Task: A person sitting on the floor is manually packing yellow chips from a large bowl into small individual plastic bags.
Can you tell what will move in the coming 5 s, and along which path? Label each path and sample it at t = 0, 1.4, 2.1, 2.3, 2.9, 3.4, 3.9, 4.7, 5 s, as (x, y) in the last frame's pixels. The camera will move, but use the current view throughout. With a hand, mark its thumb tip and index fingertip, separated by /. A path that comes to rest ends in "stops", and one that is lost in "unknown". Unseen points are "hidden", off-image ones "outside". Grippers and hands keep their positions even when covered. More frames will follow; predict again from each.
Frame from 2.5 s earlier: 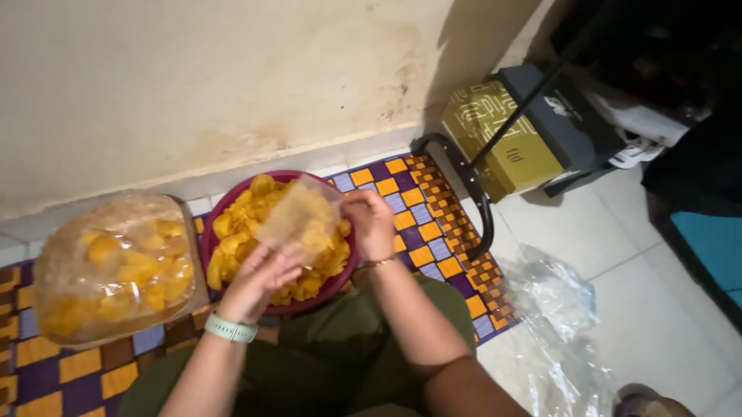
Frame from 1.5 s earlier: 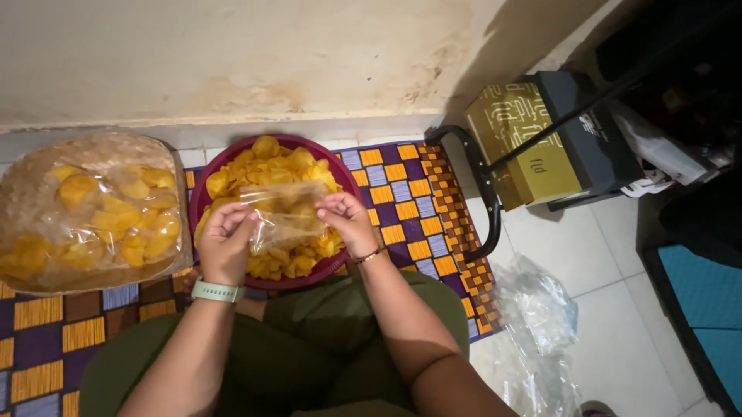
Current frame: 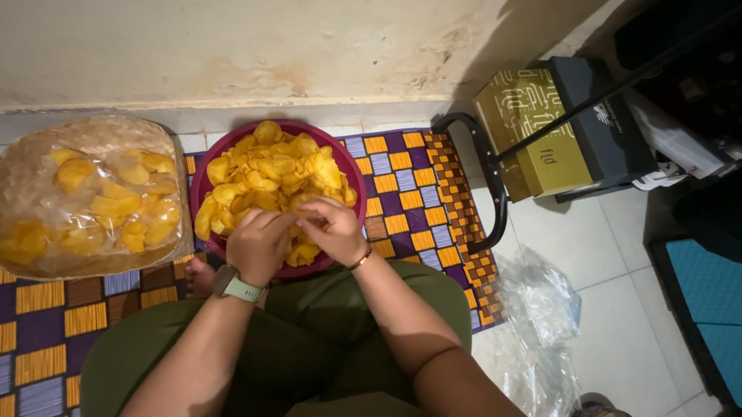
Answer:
small clear plastic bag: (294, 229) (289, 212) (292, 232) (299, 234) (288, 233) (301, 223) (309, 213) (307, 216) (305, 218)
left hand: (288, 218)/(295, 216) (298, 219)/(287, 207) (290, 231)/(261, 192) (297, 240)/(270, 193) (289, 228)/(259, 189) (287, 242)/(274, 198) (280, 245)/(288, 233) (51, 395)/(56, 373) (92, 390)/(110, 359)
right hand: (296, 220)/(297, 204) (324, 197)/(320, 198) (320, 197)/(319, 194) (332, 196)/(331, 194) (288, 223)/(288, 219) (317, 202)/(315, 199) (331, 191)/(329, 190) stops

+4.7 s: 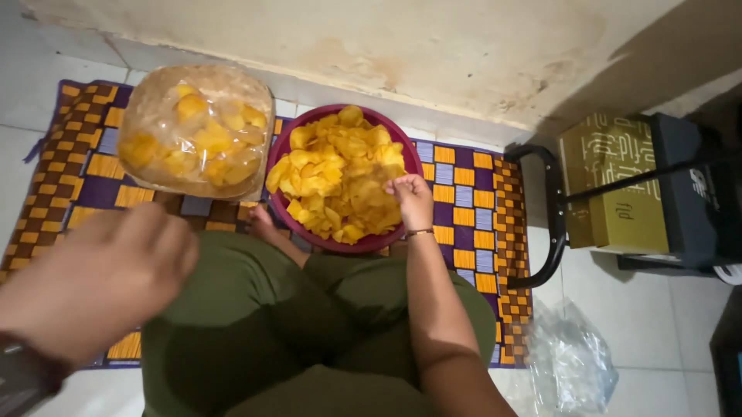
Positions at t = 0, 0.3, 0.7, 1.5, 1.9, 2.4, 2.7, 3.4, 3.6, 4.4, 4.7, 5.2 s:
small clear plastic bag: (371, 197) (369, 198) (368, 196) (363, 191) (361, 188) (359, 188) (358, 187) (345, 193) (338, 208) (320, 165) (331, 186) (336, 204)
yellow chip: hidden hidden hidden hidden hidden hidden hidden hidden hidden (376, 184) (365, 170) (336, 205)
left hand: (154, 261)/(162, 246) (191, 263)/(210, 244) (247, 258)/(260, 236) (328, 262)/(331, 250) (338, 249)/(336, 244) (346, 238)/(338, 236) (346, 230)/(343, 228) (325, 212)/(333, 171) (325, 223)/(330, 198) (308, 184)/(307, 167) (320, 200)/(326, 178) (332, 193)/(335, 191)
right hand: (399, 181)/(396, 181) (397, 181)/(395, 181) (397, 182)/(395, 182) (393, 181)/(392, 180) (391, 179)/(389, 180) (388, 180)/(387, 180) (387, 180)/(386, 180) (355, 204)/(354, 200) (353, 202)/(352, 200) (388, 186)/(387, 185) (381, 168)/(377, 169) (346, 197)/(346, 192)

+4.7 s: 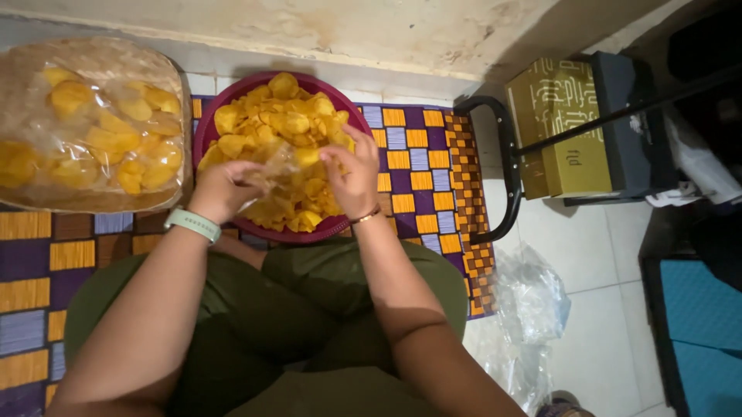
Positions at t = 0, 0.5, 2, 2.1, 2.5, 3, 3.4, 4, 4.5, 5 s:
small clear plastic bag: (271, 176) (280, 196) (282, 197) (282, 199) (285, 199) (278, 207) (282, 214) (257, 151) (250, 147) (248, 139)
yellow chip: (306, 155) (281, 198) hidden hidden hidden hidden (278, 243) hidden hidden hidden
yellow chip: hidden hidden (294, 172) (291, 180) (301, 182) (291, 189) (280, 198) (255, 168) (241, 155) (236, 149)
left hand: (261, 194)/(263, 167) (274, 185)/(276, 182) (269, 195)/(270, 171) (270, 196)/(273, 176) (270, 199)/(275, 178) (272, 185)/(275, 181) (279, 188)/(283, 184) (220, 139)/(232, 124) (212, 137)/(222, 123) (237, 161)/(230, 138)
right hand: (324, 151)/(319, 152) (290, 186)/(290, 181) (313, 174)/(310, 164) (309, 177)/(306, 168) (317, 178)/(314, 170) (304, 187)/(302, 179) (291, 190)/(290, 181) (321, 190)/(320, 187) (312, 195)/(320, 187) (310, 191)/(314, 187)

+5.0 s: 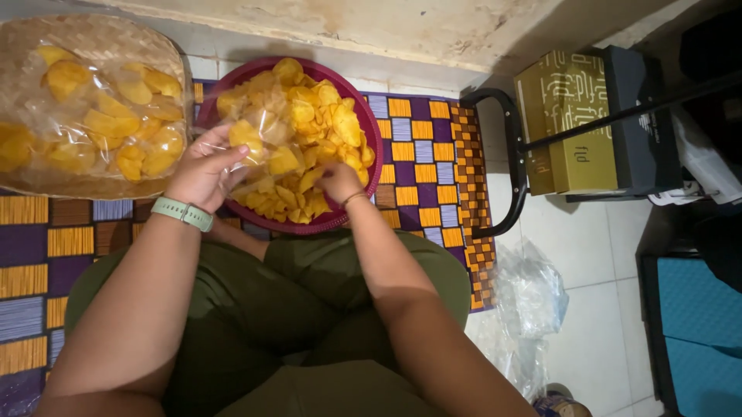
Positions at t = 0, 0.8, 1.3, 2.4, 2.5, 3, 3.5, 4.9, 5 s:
small clear plastic bag: (257, 130) (292, 188) (297, 186) (272, 165) (273, 164) (276, 171) (291, 188) (287, 182) (287, 180)
yellow chip: (311, 180) (302, 160) hidden hidden hidden hidden hidden hidden hidden
yellow chip: hidden hidden hidden hidden hidden (332, 151) (305, 163) hidden hidden
left hand: (246, 151)/(239, 128) (283, 190)/(282, 161) (283, 190)/(290, 164) (262, 171)/(259, 145) (261, 170)/(259, 145) (270, 173)/(270, 150) (282, 194)/(289, 169) (270, 161)/(283, 148) (267, 156)/(278, 142)
right hand: (317, 184)/(320, 180) (321, 156)/(319, 138) (324, 153)/(316, 146) (316, 185)/(315, 179) (323, 171)/(318, 170) (342, 154)/(339, 145) (317, 156)/(318, 152) (310, 169)/(301, 158) (316, 158)/(306, 149)

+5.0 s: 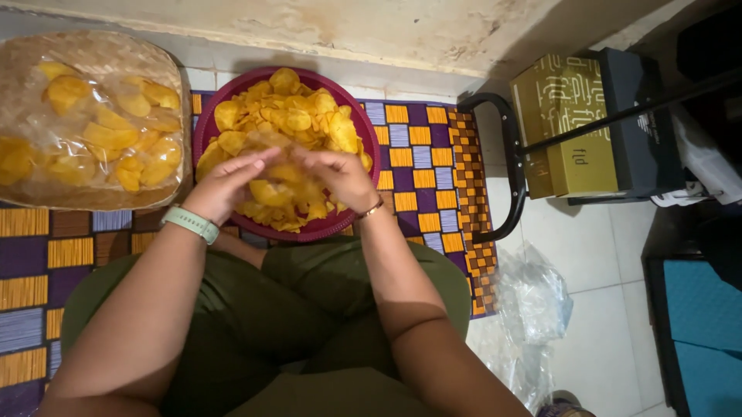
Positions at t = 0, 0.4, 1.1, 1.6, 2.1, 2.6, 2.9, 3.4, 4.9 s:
small clear plastic bag: (282, 185) (287, 193) (261, 193) (273, 194) (287, 201) (282, 198) (277, 182) (150, 127) (129, 127)
left hand: (261, 162)/(272, 148) (256, 167)/(264, 154) (217, 159)/(219, 154) (234, 166)/(247, 144) (239, 173)/(247, 169) (229, 160)/(243, 171) (246, 166)/(233, 142) (115, 149)/(116, 133) (188, 136)/(186, 123)
right hand: (309, 163)/(299, 155) (324, 158)/(315, 146) (336, 161)/(327, 146) (305, 167)/(292, 153) (327, 175)/(317, 167) (325, 167)/(317, 169) (310, 181)/(314, 168) (367, 162)/(367, 145) (472, 347)/(483, 333)

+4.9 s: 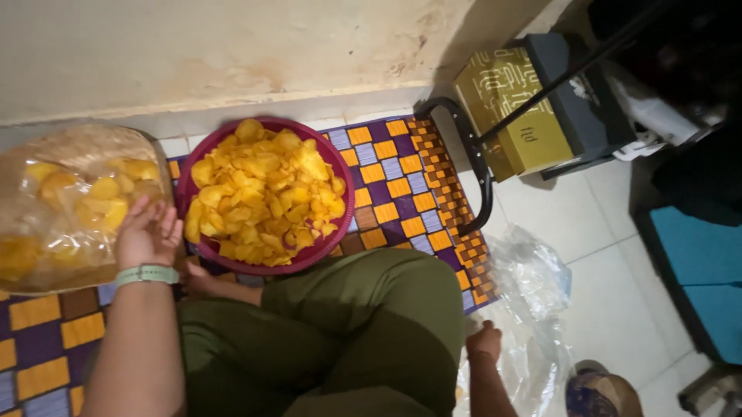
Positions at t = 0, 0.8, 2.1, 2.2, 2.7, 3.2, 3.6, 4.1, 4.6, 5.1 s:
small clear plastic bag: hidden (278, 183) (263, 248) (264, 248) (261, 227) (265, 224) (267, 226) (248, 236) (220, 223) (204, 228)
left hand: (146, 203)/(144, 191) (229, 224)/(234, 184) (257, 230)/(267, 223) (257, 230)/(268, 226) (250, 225)/(253, 217) (240, 225)/(245, 215) (242, 229)/(247, 230) (231, 235)/(221, 229) (193, 212)/(194, 209) (180, 206)/(177, 207)
right hand: (475, 340)/(484, 323) (289, 232)/(271, 217) (265, 219)/(259, 217) (266, 218)/(262, 217) (269, 216)/(282, 184) (292, 202)/(290, 204) (301, 203)/(299, 201) (254, 259)/(264, 193) (276, 220)/(270, 198) (263, 235)/(268, 224)

